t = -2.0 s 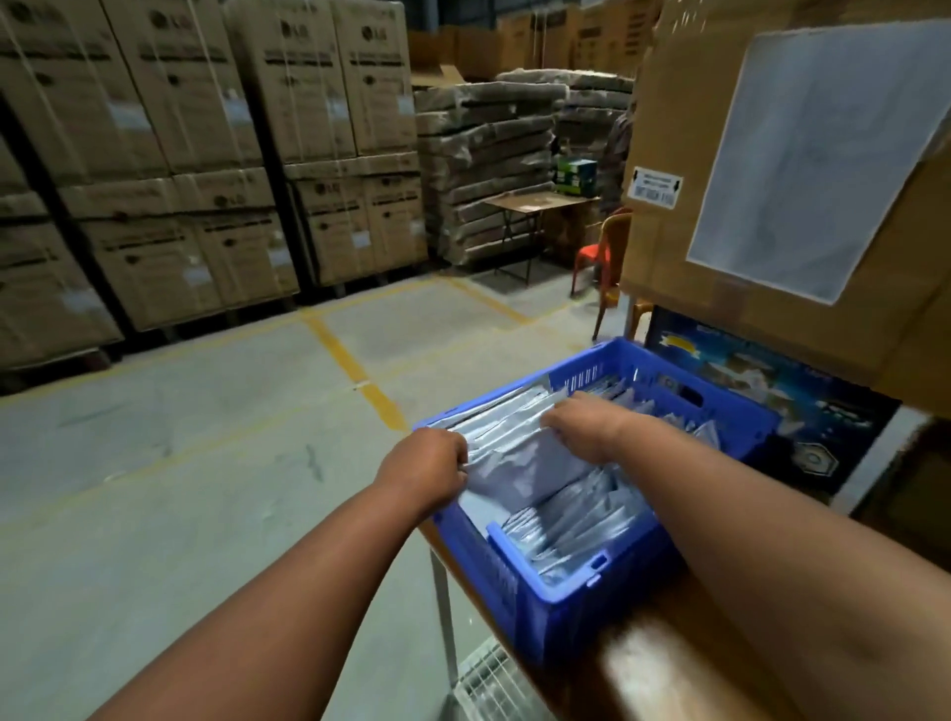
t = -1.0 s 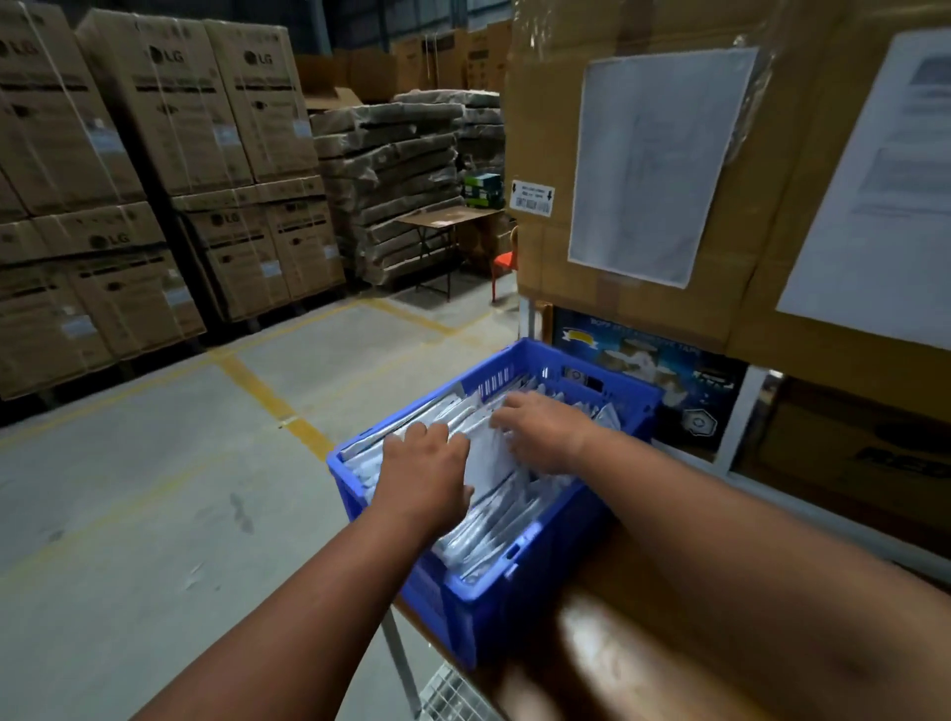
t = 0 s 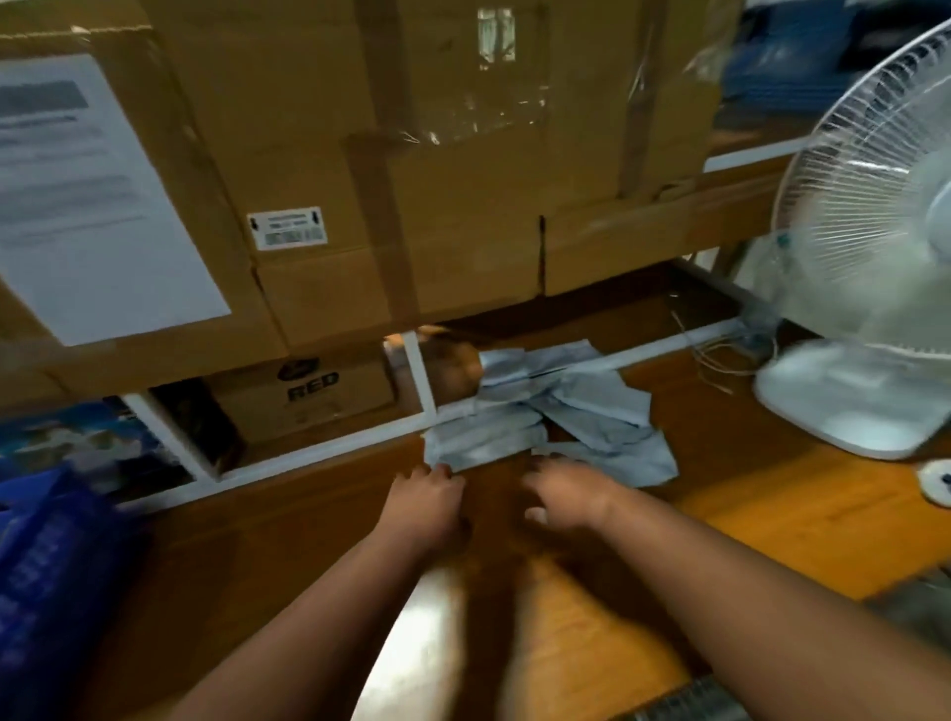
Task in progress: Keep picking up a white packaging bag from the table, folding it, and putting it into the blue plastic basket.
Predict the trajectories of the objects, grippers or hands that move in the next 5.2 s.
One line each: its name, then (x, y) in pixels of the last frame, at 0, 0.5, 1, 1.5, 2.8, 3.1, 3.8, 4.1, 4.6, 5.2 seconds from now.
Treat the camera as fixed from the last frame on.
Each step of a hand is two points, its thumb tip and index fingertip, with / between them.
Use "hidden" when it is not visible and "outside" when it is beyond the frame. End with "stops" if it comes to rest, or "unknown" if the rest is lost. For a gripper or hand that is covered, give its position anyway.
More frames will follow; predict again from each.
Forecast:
white packaging bag: (615, 461) (598, 465) (535, 505) (369, 606) (361, 625) (368, 632) (359, 627) (361, 624) (370, 635) (361, 628)
left hand: (471, 524)/(465, 488) (584, 529)/(573, 480) (516, 582)/(497, 539) (332, 712)/(319, 665) (268, 643)/(249, 604) (279, 642)/(260, 607) (273, 633)/(259, 597) (304, 625)/(291, 589) (306, 628)/(297, 593) (314, 634)/(303, 610)
right hand: (525, 510)/(524, 481) (608, 512)/(599, 482) (533, 553)/(525, 527) (375, 669)/(365, 650) (280, 633)/(297, 594) (280, 638)/(301, 592) (270, 633)/(292, 589) (302, 620)/(317, 577) (315, 624)/(326, 580) (307, 610)/(317, 568)

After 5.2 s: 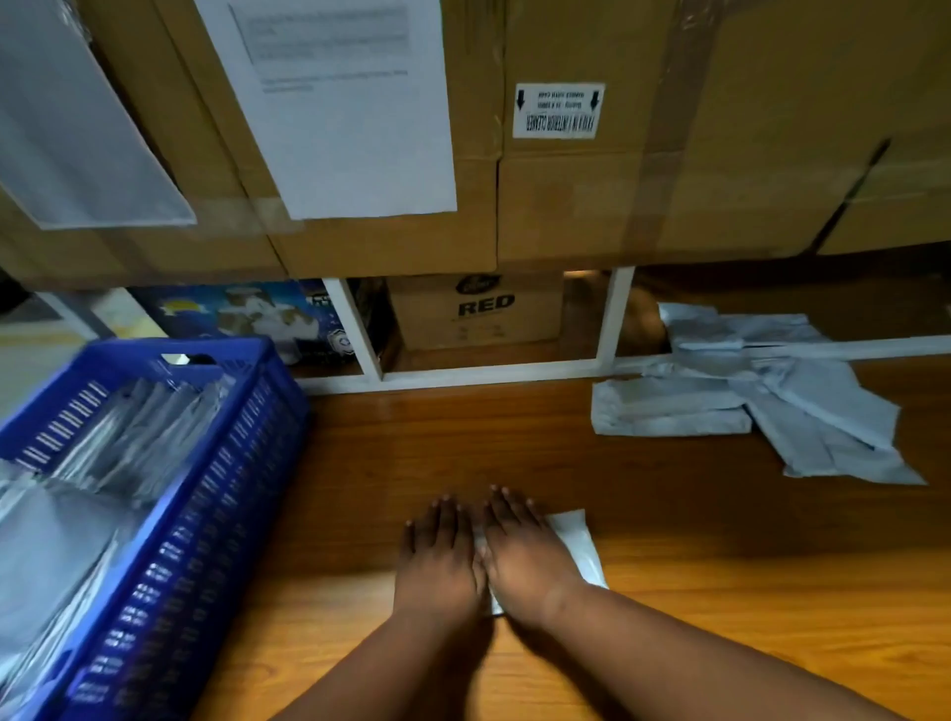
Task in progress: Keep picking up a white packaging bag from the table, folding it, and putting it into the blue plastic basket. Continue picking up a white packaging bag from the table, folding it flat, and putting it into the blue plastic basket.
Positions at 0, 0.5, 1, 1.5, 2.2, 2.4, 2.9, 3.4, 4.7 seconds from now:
white packaging bag: (505, 562) (513, 570) (512, 578) (500, 598) (399, 506) (299, 435) (14, 562) (40, 590) hidden
left hand: (477, 563)/(460, 532) (513, 557)/(500, 513) (512, 558)/(499, 510) (511, 581)/(485, 530) (344, 522)/(340, 508) (222, 466)/(196, 478) outside outside (643, 492)/(623, 457)
right hand: (481, 543)/(482, 499) (518, 549)/(516, 509) (516, 551)/(515, 503) (511, 574)/(512, 539) (407, 486)/(402, 470) (287, 410)/(281, 403) outside outside (686, 494)/(680, 467)

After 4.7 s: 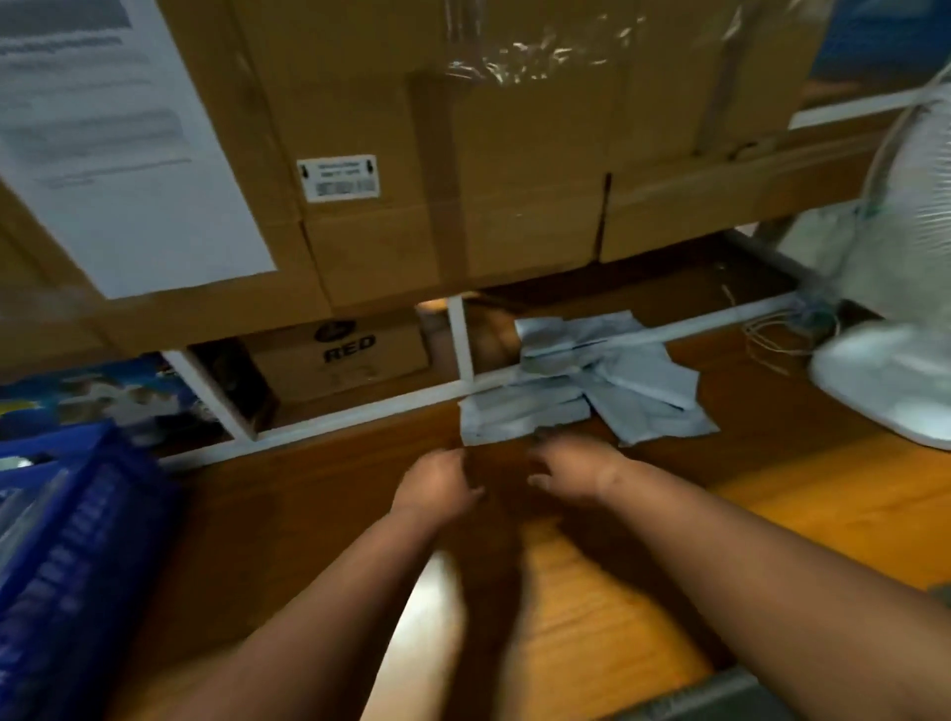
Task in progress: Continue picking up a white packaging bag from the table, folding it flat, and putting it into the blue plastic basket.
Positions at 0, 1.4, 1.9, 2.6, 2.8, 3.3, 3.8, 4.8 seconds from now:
white packaging bag: (520, 403) (401, 516) (341, 582) (353, 527) (355, 620) (359, 618) (344, 622) (356, 617)
white packaging bag: (528, 425) (428, 505) (379, 498) stops
left hand: (488, 487)/(473, 460) (382, 589)/(384, 566) (328, 617)/(319, 558) (330, 562)/(329, 504) (329, 664)/(328, 598) (345, 665)/(327, 598) (295, 632)/(281, 586) (306, 630)/(295, 584)
right hand: (526, 480)/(525, 459) (423, 533)/(418, 492) (367, 611)/(345, 561) (374, 553)/(364, 483) (385, 651)/(370, 574) (380, 647)/(369, 573) (302, 622)/(312, 572) (310, 621)/(312, 571)

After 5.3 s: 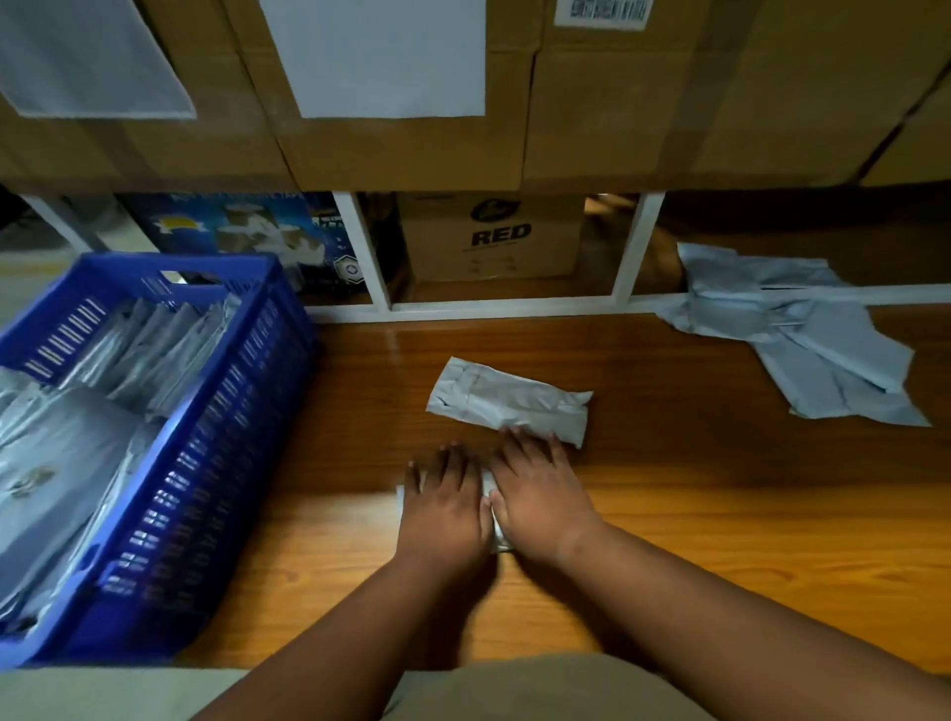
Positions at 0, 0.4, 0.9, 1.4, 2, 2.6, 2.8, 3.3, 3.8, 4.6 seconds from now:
white packaging bag: (492, 511) (491, 519) (488, 511) (487, 521) (492, 517) (449, 555) (395, 487) (97, 384) (122, 473) (64, 467)
left hand: (485, 501)/(468, 460) (488, 499)/(475, 451) (488, 506)/(472, 468) (514, 491)/(497, 452) (516, 495)/(498, 456) (437, 574)/(403, 542) (363, 508)/(344, 490) outside outside (142, 438)/(121, 397)
right hand: (490, 490)/(488, 446) (495, 492)/(493, 449) (500, 485)/(495, 447) (520, 483)/(522, 441) (520, 488)/(521, 450) (453, 567)/(451, 511) (394, 510)/(379, 487) (66, 372)/(61, 371) (66, 455)/(62, 463) (136, 410)/(116, 377)

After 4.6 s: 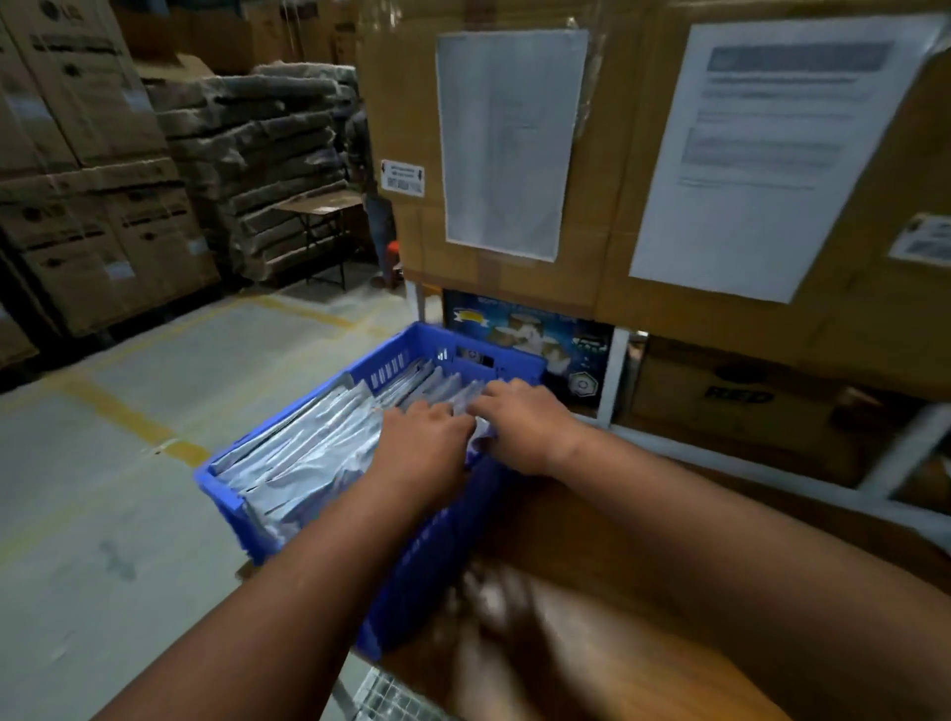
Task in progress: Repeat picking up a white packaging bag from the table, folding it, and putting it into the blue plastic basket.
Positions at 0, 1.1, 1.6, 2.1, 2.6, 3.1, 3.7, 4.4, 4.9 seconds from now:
white packaging bag: (722, 552) (722, 552) (707, 647) (703, 643) (706, 688) (688, 685) (694, 686) (690, 683) (694, 690)
left hand: (473, 464)/(467, 430) (746, 673)/(735, 588) outside/(730, 717) outside/(744, 637) (786, 709)/(760, 649) (781, 677)/(744, 623) (788, 674)/(751, 617) (731, 661)/(704, 608) (731, 658)/(709, 601)
right hand: (473, 442)/(464, 415) (795, 670)/(780, 618) outside/(794, 714) (780, 713)/(781, 641) (822, 691)/(825, 639) (787, 677)/(799, 635) (785, 673)/(798, 622) (738, 659)/(747, 617) (734, 663)/(739, 612)

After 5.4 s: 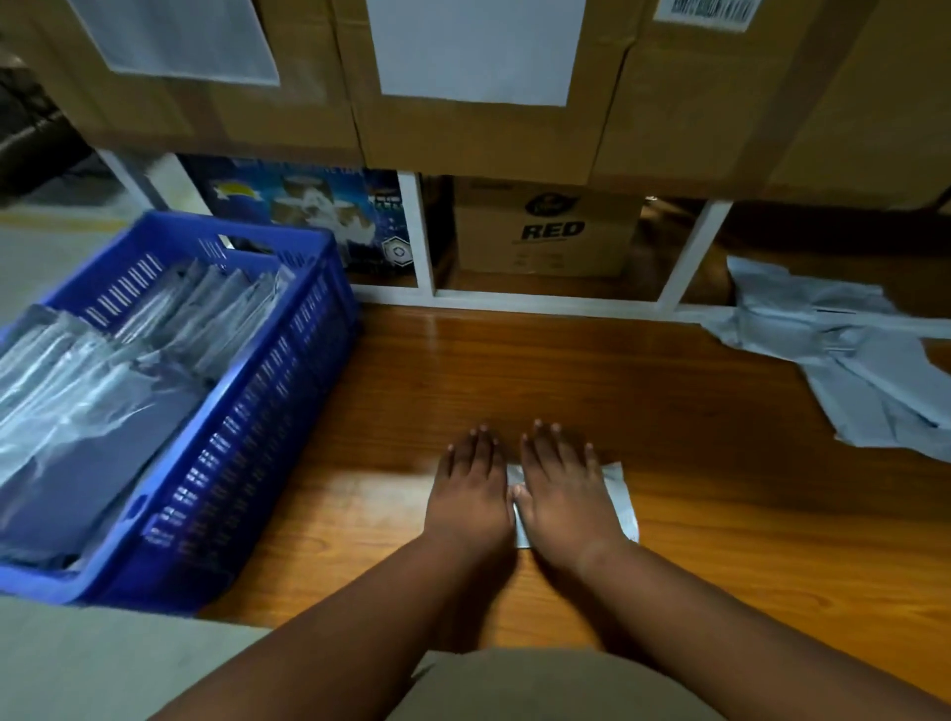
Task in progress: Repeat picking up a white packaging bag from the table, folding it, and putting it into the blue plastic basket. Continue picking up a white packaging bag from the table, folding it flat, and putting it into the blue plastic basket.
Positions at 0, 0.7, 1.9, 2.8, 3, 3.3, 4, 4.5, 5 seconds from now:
white packaging bag: (538, 504) (535, 499) (401, 426) outside (4, 479) (58, 437) (71, 455) hidden hidden
left hand: (511, 485)/(493, 438) (507, 491)/(490, 444) (322, 401)/(321, 397) outside outside (73, 436)/(34, 405) (515, 358)/(504, 347) (809, 472)/(791, 449) (787, 484)/(761, 464)
right hand: (518, 485)/(529, 444) (513, 486)/(515, 440) (450, 360)/(451, 360) (171, 353)/(173, 366) (142, 371)/(158, 370) (153, 360)/(146, 336) (541, 351)/(536, 334) (852, 461)/(853, 446) (849, 409)/(882, 360)

